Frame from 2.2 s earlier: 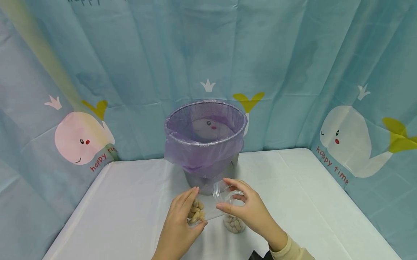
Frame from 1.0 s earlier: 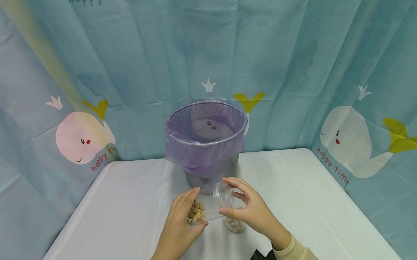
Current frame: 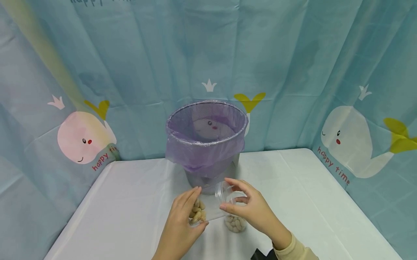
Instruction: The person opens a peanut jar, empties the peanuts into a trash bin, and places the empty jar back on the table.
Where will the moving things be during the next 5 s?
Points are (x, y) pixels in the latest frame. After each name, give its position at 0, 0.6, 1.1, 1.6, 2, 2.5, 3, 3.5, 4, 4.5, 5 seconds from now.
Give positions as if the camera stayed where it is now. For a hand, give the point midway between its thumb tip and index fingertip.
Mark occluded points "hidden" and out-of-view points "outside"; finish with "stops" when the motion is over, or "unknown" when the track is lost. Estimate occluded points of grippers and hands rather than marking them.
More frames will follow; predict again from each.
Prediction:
clear plastic peanut jar: (206, 206) (206, 205) (202, 205) (197, 203) (193, 202) (186, 201) (179, 198) (174, 198) (167, 199) (164, 199) (162, 198)
clear round jar lid: (225, 196) (227, 195) (227, 194) (226, 195) (224, 195) (221, 197) (218, 200) (216, 201) (213, 204) (208, 207) (205, 209)
left hand: (200, 209) (199, 208) (195, 208) (188, 208) (184, 208) (177, 206) (169, 203) (164, 202) (159, 203) (157, 202) (154, 203)
right hand: (218, 193) (221, 192) (221, 192) (220, 193) (217, 194) (213, 196) (209, 200) (207, 203) (202, 206) (197, 209) (194, 212)

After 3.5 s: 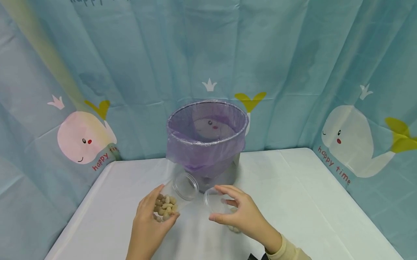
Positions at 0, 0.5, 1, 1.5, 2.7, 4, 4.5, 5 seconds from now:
clear plastic peanut jar: (175, 198) (168, 199) stops
clear round jar lid: (217, 201) (214, 204) (209, 207) (206, 209) (202, 216) (200, 221) stops
left hand: (165, 202) (160, 203) stops
right hand: (208, 203) (203, 206) (198, 209) (194, 212) (190, 218) (190, 223) stops

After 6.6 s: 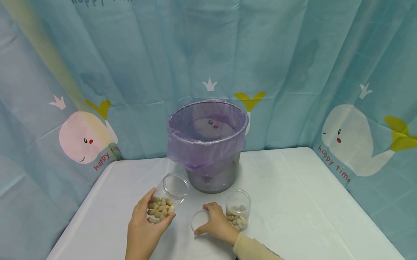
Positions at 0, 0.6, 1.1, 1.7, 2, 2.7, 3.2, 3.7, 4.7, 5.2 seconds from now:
clear plastic peanut jar: (167, 199) (163, 198) (162, 195) (161, 187) (161, 182) (161, 174) (156, 166) (155, 159) (158, 135) (158, 125)
left hand: (159, 203) (155, 203) (154, 199) (152, 191) (152, 187) (152, 178) (147, 169) (147, 162) (149, 139) (149, 127)
right hand: (194, 222) (191, 223) (190, 221) (201, 200) (211, 189) (230, 168) (235, 159) (240, 150) (245, 123) (242, 110)

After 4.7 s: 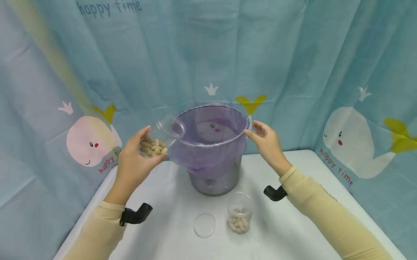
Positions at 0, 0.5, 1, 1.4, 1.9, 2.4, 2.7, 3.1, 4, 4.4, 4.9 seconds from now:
clear plastic peanut jar: (161, 138) (162, 128) (165, 119) (172, 115) (179, 111) (185, 112) (188, 112) (187, 114) stops
left hand: (153, 141) (152, 130) (156, 121) (163, 117) (170, 114) (177, 114) (179, 114) (178, 115) (174, 114) stops
right hand: (246, 125) (243, 113) (241, 109) (242, 106) (241, 108) (241, 111) (238, 112) (238, 115) stops

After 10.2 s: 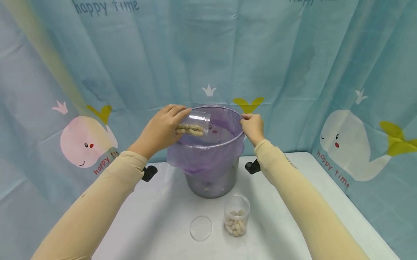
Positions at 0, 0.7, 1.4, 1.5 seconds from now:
clear plastic peanut jar: (190, 122) (186, 114) (193, 120) (194, 122)

